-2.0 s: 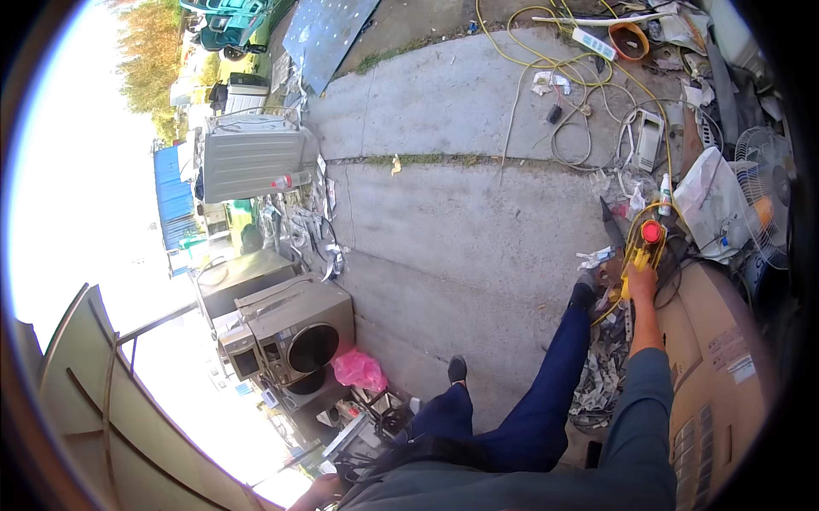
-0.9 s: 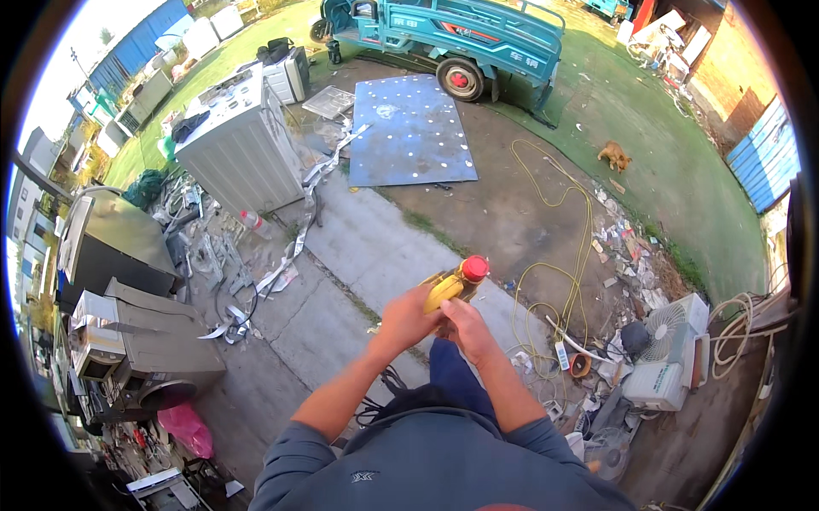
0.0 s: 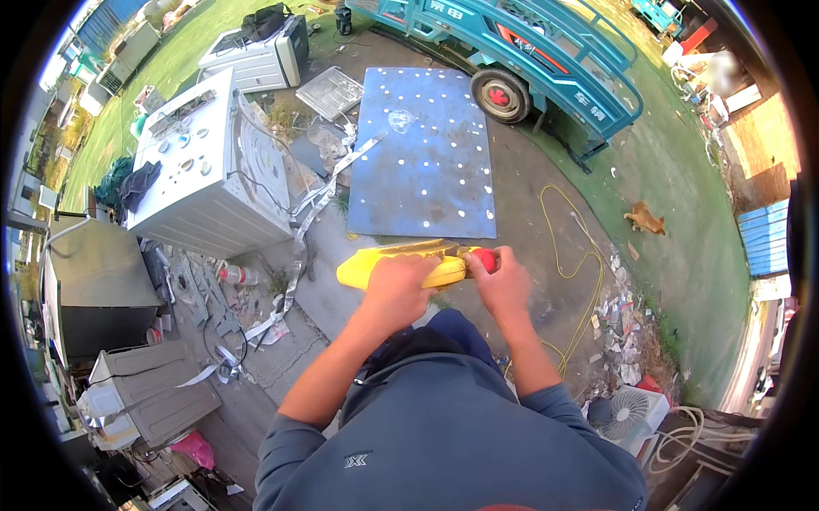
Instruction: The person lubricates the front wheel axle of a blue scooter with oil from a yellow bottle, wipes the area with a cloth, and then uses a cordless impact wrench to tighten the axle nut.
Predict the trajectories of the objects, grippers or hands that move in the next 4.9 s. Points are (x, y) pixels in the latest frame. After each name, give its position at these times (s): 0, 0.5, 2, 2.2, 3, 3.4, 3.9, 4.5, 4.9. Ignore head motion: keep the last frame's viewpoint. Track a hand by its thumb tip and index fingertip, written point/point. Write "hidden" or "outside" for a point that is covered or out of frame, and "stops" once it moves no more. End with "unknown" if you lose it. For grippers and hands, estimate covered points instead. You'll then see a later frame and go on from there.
yellow oil bottle: (403, 266) (398, 111) outside outside outside outside outside outside outside
red bottle cap: (485, 262) (453, 140) outside outside outside outside outside outside outside
left hand: (432, 293)/(435, 263) (407, 120)/(411, 99) outside outside outside outside outside outside outside
right hand: (468, 259)/(492, 259) (453, 129)/(451, 108) outside outside outside outside outside outside outside

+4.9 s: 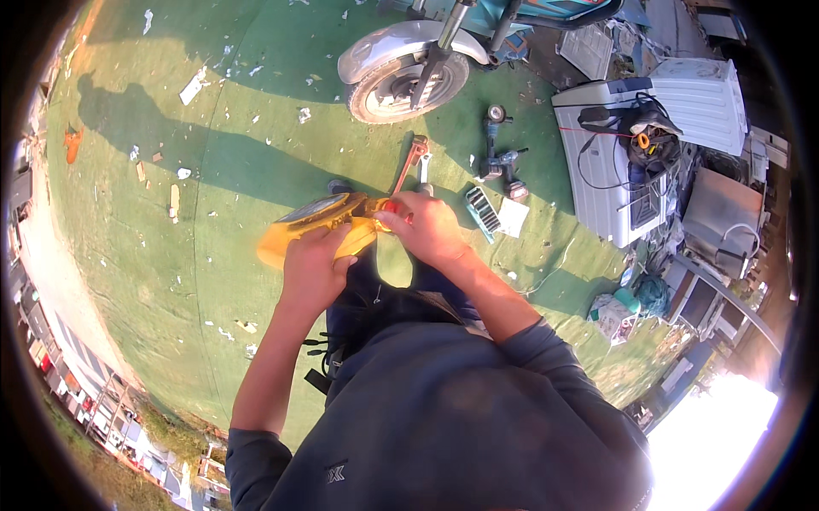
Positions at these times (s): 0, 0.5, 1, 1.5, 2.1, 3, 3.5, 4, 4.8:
yellow oil bottle: (320, 227) (346, 206) (302, 190) (342, 159) (337, 142) (346, 142) (372, 146) stops
red bottle cap: (397, 211) (413, 212) (391, 218) (402, 208) (436, 161) stops
thin dark rod: hidden hidden hidden hidden hidden (414, 142) (448, 137) (454, 131) (454, 129)
left hand: (349, 261)/(344, 227) (368, 236)/(376, 207) (314, 213)/(321, 190) (341, 173)/(349, 158) (354, 157)/(360, 144) (373, 148)/(375, 139) (391, 129)/(388, 120) (396, 123)/(395, 117) (400, 131)/(396, 119)
right hand: (384, 213)/(399, 201) (409, 208)/(428, 208) (380, 224)/(389, 204) (393, 205)/(407, 203) (385, 146)/(388, 147) (435, 146)/(434, 148) (484, 158)/(481, 157) (491, 157)/(490, 156) (490, 156)/(490, 155)

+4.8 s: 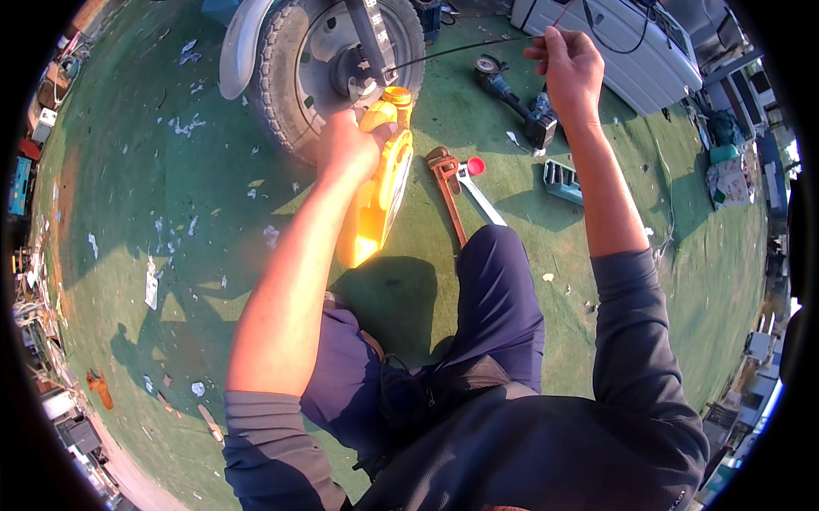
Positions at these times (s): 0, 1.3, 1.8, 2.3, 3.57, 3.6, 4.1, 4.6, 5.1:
yellow oil bottle: (376, 181) (397, 251) stops
thin dark rod: (463, 49) (467, 52) (471, 53) (465, 55) (474, 54) (477, 57) (472, 76) (455, 94) (466, 95)
scooter front wheel with fork and fender: (339, 72) (339, 72) (339, 72) (342, 73) (392, 80) (398, 79) (410, 78) (416, 82) (422, 82)
left hand: (392, 126)/(372, 120) (392, 276)/(373, 254) (356, 203)/(327, 192) (308, 138)/(290, 133) (429, 108)/(387, 91) (432, 108)/(388, 89) (399, 86)/(376, 75) (424, 77)/(393, 72) (435, 69)/(401, 77)
right hand: (549, 29)/(545, 38) (549, 35)/(546, 43) (552, 39)/(550, 47) (550, 43)/(547, 52) (525, 59)/(533, 67) (525, 62)/(533, 70) (491, 95)/(507, 101) (460, 135)/(471, 128) (465, 123)/(480, 123)

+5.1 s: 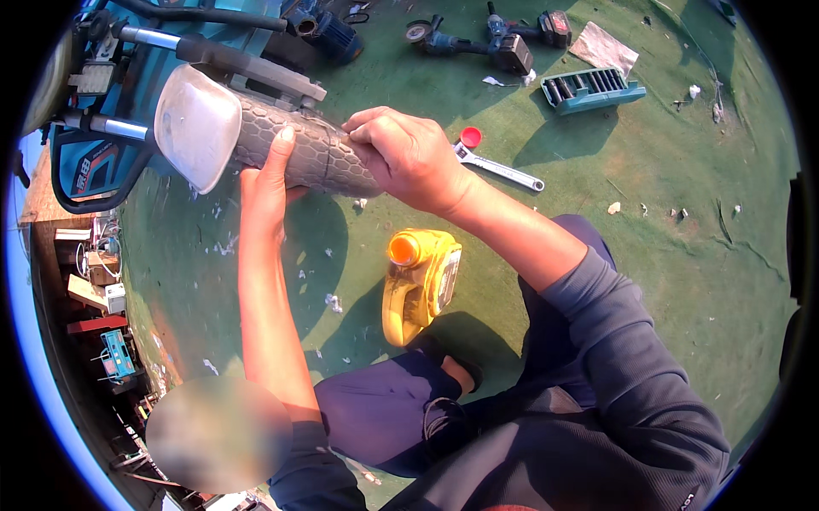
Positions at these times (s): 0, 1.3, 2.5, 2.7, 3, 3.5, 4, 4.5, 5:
yellow oil bottle: (420, 284) (420, 284) (375, 261) (380, 252) (367, 273) (421, 254) (421, 287) stops
thin dark rod: (330, 124) (483, 92) (395, 191) (398, 207) (420, 196) (450, 182) (431, 198) (406, 236) (414, 217)
scooter front wheel with fork and fender: (294, 143) (305, 104) (308, 111) (308, 111) (308, 111) (308, 111) (308, 111) (331, 106) (324, 113)
left hand: (289, 127)/(299, 137) (341, 56)/(321, 82) (374, 277)/(357, 250) (375, 271)/(361, 245) (398, 260)/(383, 243) (430, 237)/(412, 218) (391, 234)/(371, 220) (340, 40)/(321, 66) (358, 26)/(333, 44)
right hand: (359, 146)/(365, 139) (498, 51)/(507, 50) (411, 143)/(419, 139) (409, 190)/(410, 185) (423, 205)/(428, 200) (454, 179)/(459, 176) (425, 179)/(433, 173) (406, 199)/(415, 196) (423, 156)/(434, 164)

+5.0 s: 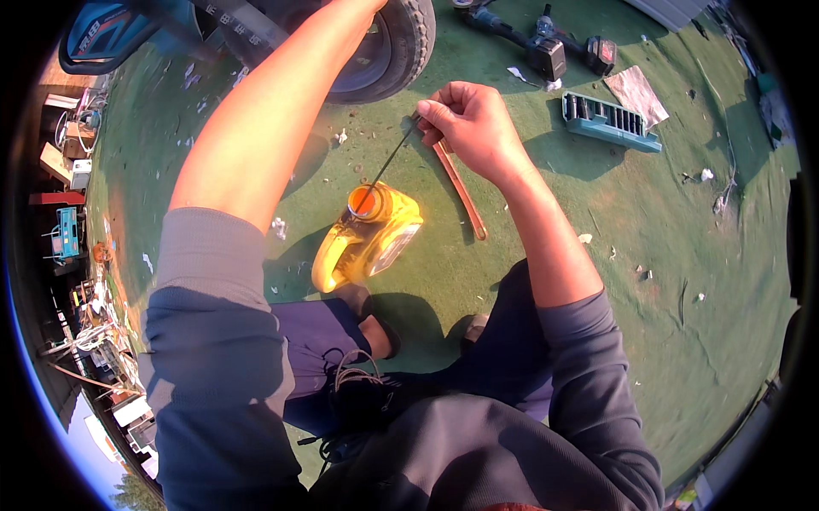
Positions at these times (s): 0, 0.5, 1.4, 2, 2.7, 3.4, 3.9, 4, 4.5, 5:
thin dark rod: (389, 160) (516, 83) outside outside hidden hidden outside outside (432, 126) (410, 144)
scooter front wheel with fork and fender: (346, 33) (310, 53) (312, 56) (310, 53) (311, 54) (312, 55) (311, 53) (309, 56) (360, 48) (332, 20)
left hand: outside (299, 55)/(295, 43) (322, 77)/(306, 56) (317, 90)/(299, 62) (319, 91)/(301, 64) (318, 88)/(300, 63) (320, 84)/(302, 60) (329, 80)/(313, 58) (402, 32)/(378, 23) (365, 81)/(351, 82)
right hand: (423, 104)/(430, 117) (605, 20)/(601, 35) outside outside outside outside outside outside (572, 54)/(564, 53) (464, 97)/(468, 75)

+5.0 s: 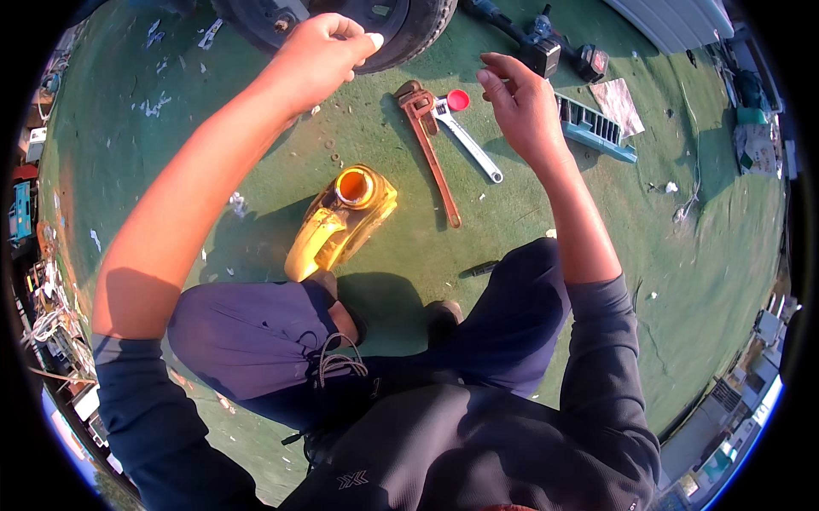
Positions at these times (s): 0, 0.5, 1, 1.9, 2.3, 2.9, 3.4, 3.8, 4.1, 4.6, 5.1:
yellow oil bottle: (342, 222) (352, 220) (354, 188) (573, 121) (633, 213) (616, 233) (594, 229) stops
red bottle cap: (457, 100) (461, 104) (435, 126) (652, 141) (683, 235) (662, 251) (662, 250) (662, 250) (662, 250) hidden hidden
thin dark rod: (447, 140) (409, 143) (389, 144) hidden hidden hidden hidden hidden hidden hidden hidden
left hand: (375, 55)/(351, 52) (326, 267)/(309, 236) (331, 211)/(332, 191) (599, 152)/(605, 117) (644, 233)/(651, 211) (620, 244)/(625, 220) (400, 160)/(404, 123) (440, 171)/(437, 114) (465, 166)/(466, 112) (401, 169)/(412, 125) (270, 218)/(267, 194)
right hand: (473, 89)/(477, 66) (465, 110)/(469, 80) (451, 140)/(432, 89) (624, 135)/(657, 105) (699, 225)/(708, 224) (631, 330)/(611, 297) (584, 293)/(589, 289) (487, 94)/(505, 84) (542, 70)/(562, 63) (634, 122)/(639, 124) (626, 134)/(628, 142)

